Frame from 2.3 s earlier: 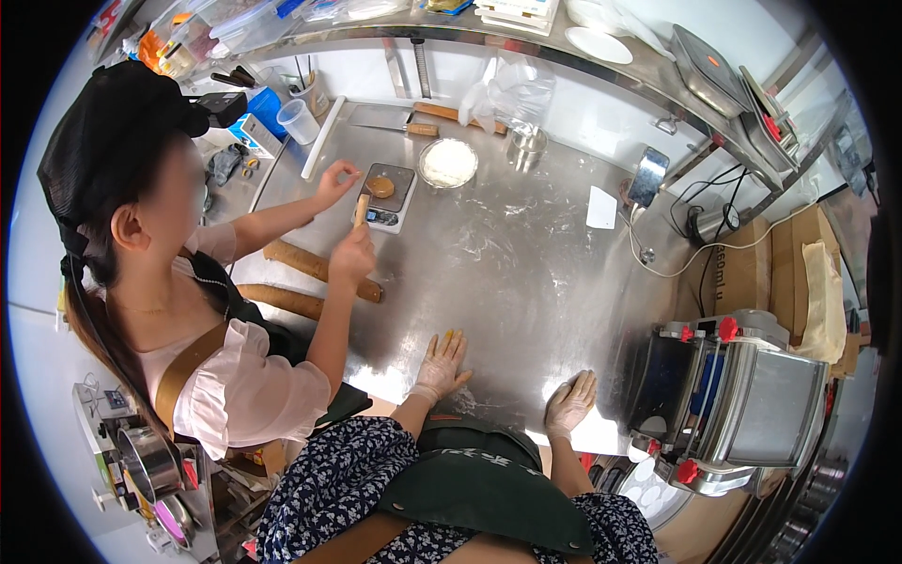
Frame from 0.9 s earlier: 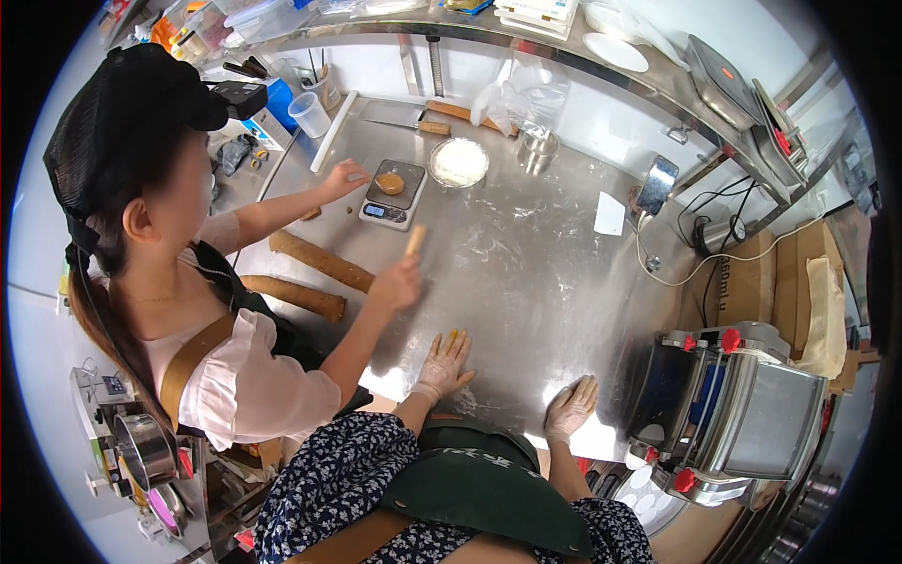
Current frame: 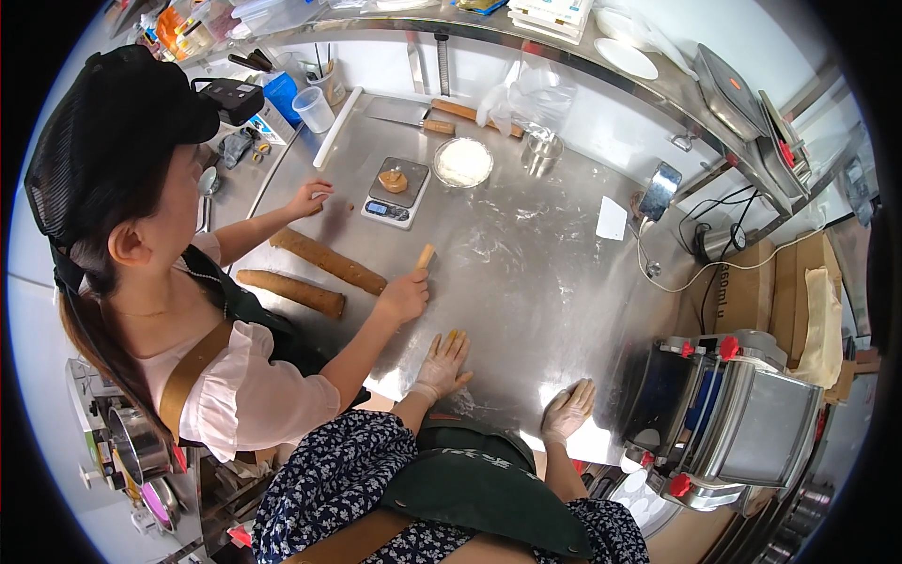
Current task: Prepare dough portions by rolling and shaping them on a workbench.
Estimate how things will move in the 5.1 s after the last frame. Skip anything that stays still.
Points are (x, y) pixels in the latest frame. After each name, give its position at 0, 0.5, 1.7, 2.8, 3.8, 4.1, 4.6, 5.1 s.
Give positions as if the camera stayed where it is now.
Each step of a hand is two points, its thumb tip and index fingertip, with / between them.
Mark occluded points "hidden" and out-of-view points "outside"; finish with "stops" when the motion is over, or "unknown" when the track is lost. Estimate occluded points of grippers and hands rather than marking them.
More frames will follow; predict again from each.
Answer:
left hand: (469, 375)/(465, 339) (469, 376)/(465, 339) (469, 376)/(466, 339) (461, 237)/(442, 215) (467, 361)/(473, 336) unknown

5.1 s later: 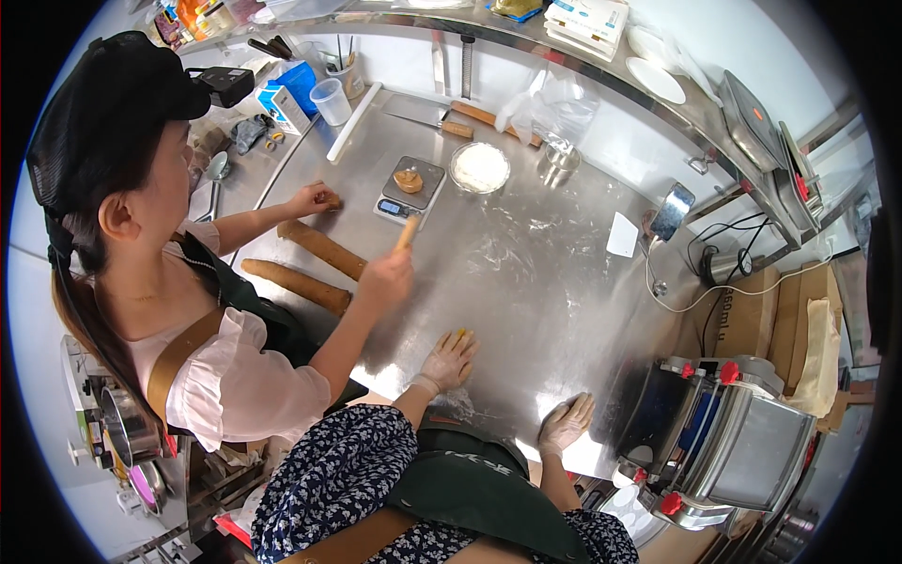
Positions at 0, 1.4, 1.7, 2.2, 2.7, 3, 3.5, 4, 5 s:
brown dough portion: (409, 180) (409, 180) (409, 180) (409, 180) (409, 180) (409, 180) (409, 180) (439, 249) (504, 398)
left hand: (469, 367)/(477, 342) (470, 368)/(476, 343) (470, 368)/(477, 342) (470, 367)/(477, 342) (470, 367)/(477, 342) (471, 367)/(477, 342) (528, 341)/(534, 308) (436, 185)/(394, 166) (495, 414)/(507, 381)

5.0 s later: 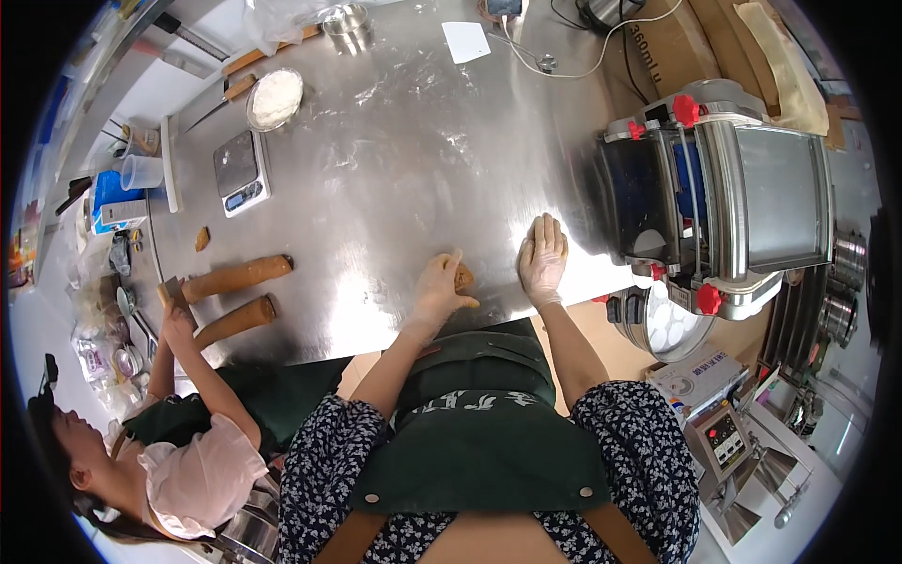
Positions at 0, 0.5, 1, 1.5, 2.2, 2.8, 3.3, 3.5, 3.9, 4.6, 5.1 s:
brown dough portion: (461, 276) (445, 283) (421, 282) (466, 269) (476, 273) (462, 276) (450, 285) (452, 280) (455, 274) (459, 266) (461, 270)
left hand: (470, 294)/(457, 255) (456, 289)/(450, 273) (427, 280)/(424, 267) (463, 270)/(463, 261) (465, 272)/(474, 268) (457, 298)/(459, 279) (461, 289)/(451, 278) (462, 285)/(453, 271) (466, 279)/(459, 271) (467, 335)/(465, 326) (462, 276)/(464, 268)
right hand: (530, 242)/(539, 219) (454, 241)/(458, 236) (433, 242)/(442, 240) (477, 229)/(478, 241) (497, 250)/(488, 254) (485, 257)/(485, 253) (435, 243)/(449, 245) (431, 234)/(448, 243) (445, 229)/(463, 242) (456, 225)/(471, 237) (455, 232)/(468, 240)

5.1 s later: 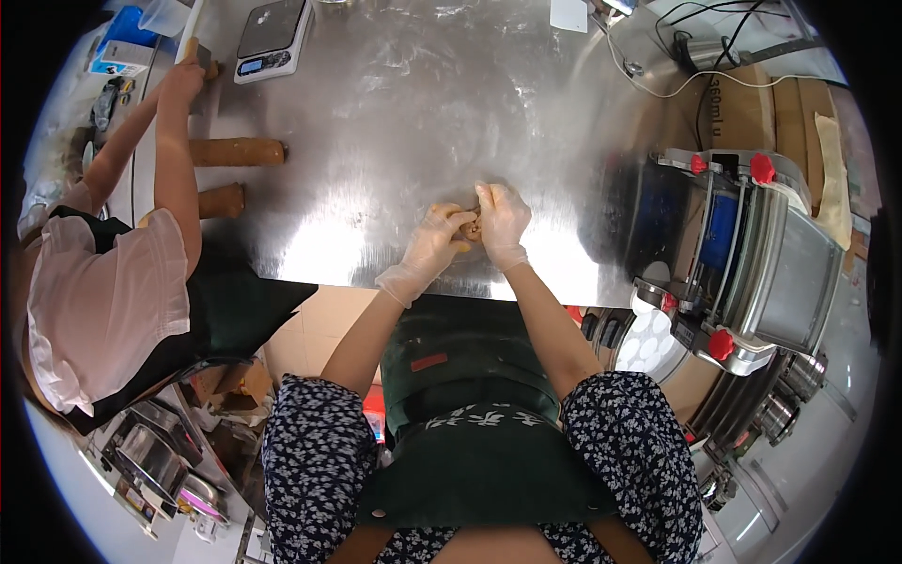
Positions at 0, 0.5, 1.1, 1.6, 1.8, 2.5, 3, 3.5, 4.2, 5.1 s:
brown dough portion: (472, 227) (481, 228) (491, 235) (497, 243) (479, 244) (474, 237) (476, 247) (467, 243) (485, 235) (491, 236)
left hand: (466, 235)/(472, 226) (478, 239)/(478, 229) (482, 248)/(485, 240) (485, 247)/(489, 241) (473, 265)/(482, 246) (461, 258)/(480, 236) (476, 273)/(482, 246) (476, 249)/(471, 230) (481, 245)/(482, 225) (484, 249)/(494, 238)
right hand: (478, 185)/(487, 199) (489, 190)/(498, 209) (498, 210)/(503, 225) (517, 215)/(514, 218) (502, 222)/(505, 221) (490, 225)/(496, 221) (507, 245)/(499, 245) (463, 196)/(463, 192) (493, 194)/(496, 214) (506, 202)/(505, 217)

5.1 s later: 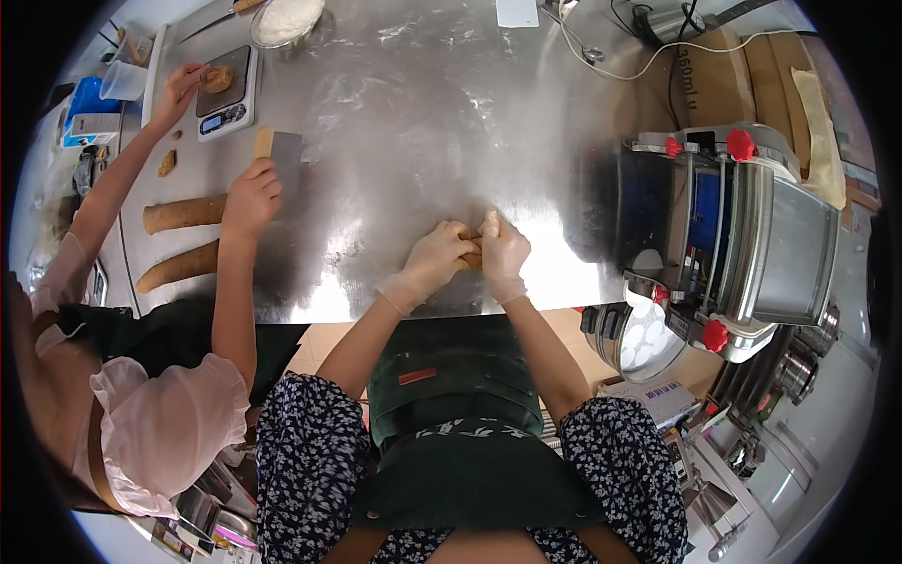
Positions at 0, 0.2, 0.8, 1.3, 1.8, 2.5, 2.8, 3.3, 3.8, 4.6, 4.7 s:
brown dough portion: (474, 251) (481, 254) (483, 268) (460, 223) (460, 236) (461, 252) (463, 233) (461, 241) (459, 251) (450, 236) (451, 249)
left hand: (468, 265)/(476, 253) (477, 269)/(482, 258) (480, 273)/(480, 242) (451, 235)/(456, 208) (458, 243)/(469, 219) (458, 267)/(462, 233) (460, 248)/(468, 216) (452, 250)/(468, 222) (452, 261)/(463, 229) (445, 247)/(454, 218) (445, 261)/(459, 231)
right hand: (484, 215)/(485, 230) (493, 219)/(493, 232) (505, 234)/(505, 245) (478, 189)/(483, 200) (484, 209)/(485, 213) (487, 226)/(488, 235) (485, 199)/(481, 216) (488, 207)/(486, 218) (482, 225)/(481, 237) (474, 204)/(472, 222) (474, 217)/(474, 229)

